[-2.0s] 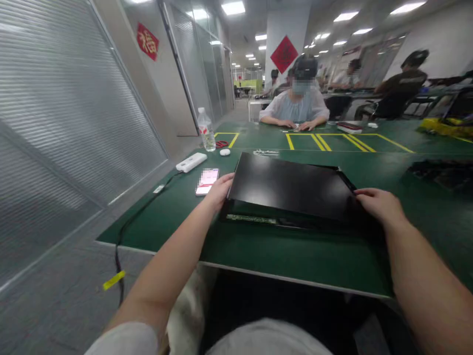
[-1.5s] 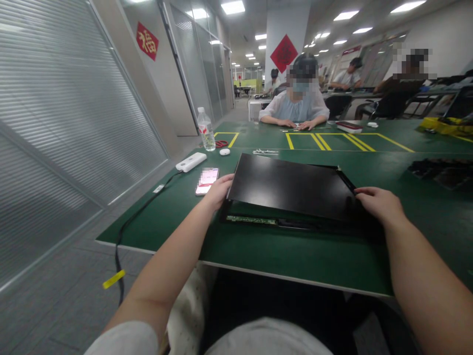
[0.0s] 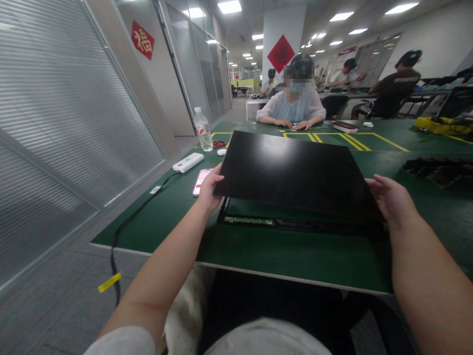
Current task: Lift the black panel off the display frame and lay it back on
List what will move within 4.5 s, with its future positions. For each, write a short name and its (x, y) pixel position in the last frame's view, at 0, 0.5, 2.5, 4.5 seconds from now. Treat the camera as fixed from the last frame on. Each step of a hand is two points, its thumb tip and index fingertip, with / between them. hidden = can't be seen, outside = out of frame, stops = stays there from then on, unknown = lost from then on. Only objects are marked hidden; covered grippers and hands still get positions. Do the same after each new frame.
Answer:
black flat panel: (293, 172) (312, 171) (415, 174) hidden
left hand: (225, 178)/(233, 158) (230, 172)/(238, 170) (247, 194)/(248, 195) (245, 196)/(247, 192)
right hand: (372, 178)/(362, 184) (399, 175)/(385, 165) (390, 190)/(427, 180) unknown

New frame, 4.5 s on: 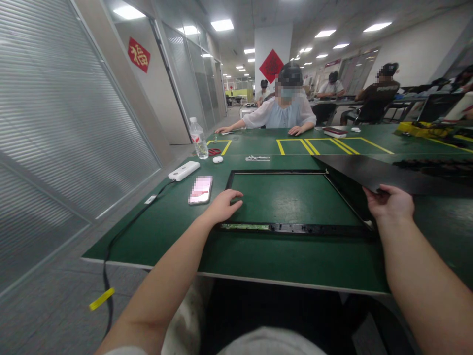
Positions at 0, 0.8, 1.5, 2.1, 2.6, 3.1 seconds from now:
black flat panel: hidden (304, 171) (279, 181) (283, 187) (285, 190) (286, 191)
left hand: (242, 202)/(244, 198) (216, 174)/(224, 178) (216, 178)/(219, 172) (226, 182)/(225, 177) (230, 185)/(229, 180) (233, 186)/(232, 183)

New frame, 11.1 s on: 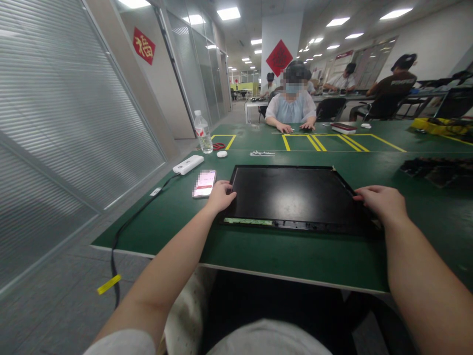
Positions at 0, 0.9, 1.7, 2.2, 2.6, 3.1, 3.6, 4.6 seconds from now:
left hand: (235, 194)/(235, 191) (228, 193)/(233, 192) (233, 185)/(230, 178) (232, 184)/(230, 177) (239, 184)/(227, 179) (239, 181)/(232, 179) (240, 180)/(238, 182) (243, 186)/(240, 183)

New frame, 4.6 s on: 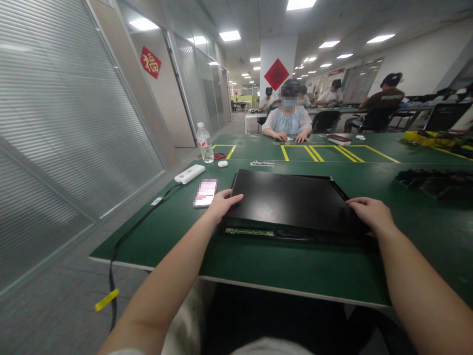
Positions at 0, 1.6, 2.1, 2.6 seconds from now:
black flat panel: (291, 200) (293, 191) (310, 191) (334, 183)
left hand: (244, 196)/(241, 193) (240, 194)/(238, 183) (237, 191)/(237, 184) (238, 196)/(237, 190)
right hand: (350, 205)/(347, 205) (351, 198)/(351, 197) (379, 194)/(372, 185) (390, 192)/(391, 186)

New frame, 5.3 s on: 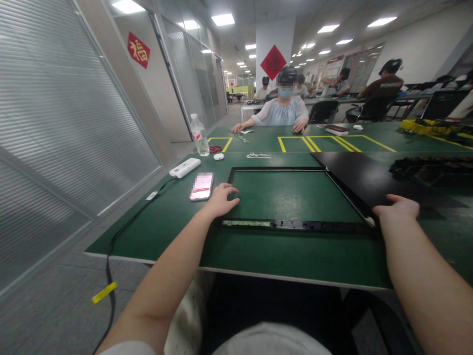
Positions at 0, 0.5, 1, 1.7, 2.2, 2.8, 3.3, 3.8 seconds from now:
black flat panel: hidden hidden (378, 179) (348, 166) (305, 178) (275, 181) (280, 183) (285, 185)
left hand: (237, 200)/(238, 194) (238, 200)/(239, 194) (238, 200)/(239, 194) (237, 184)/(235, 181) (227, 181)/(233, 173) (214, 174)/(218, 164) (221, 178)/(226, 166) (229, 181)/(232, 172)

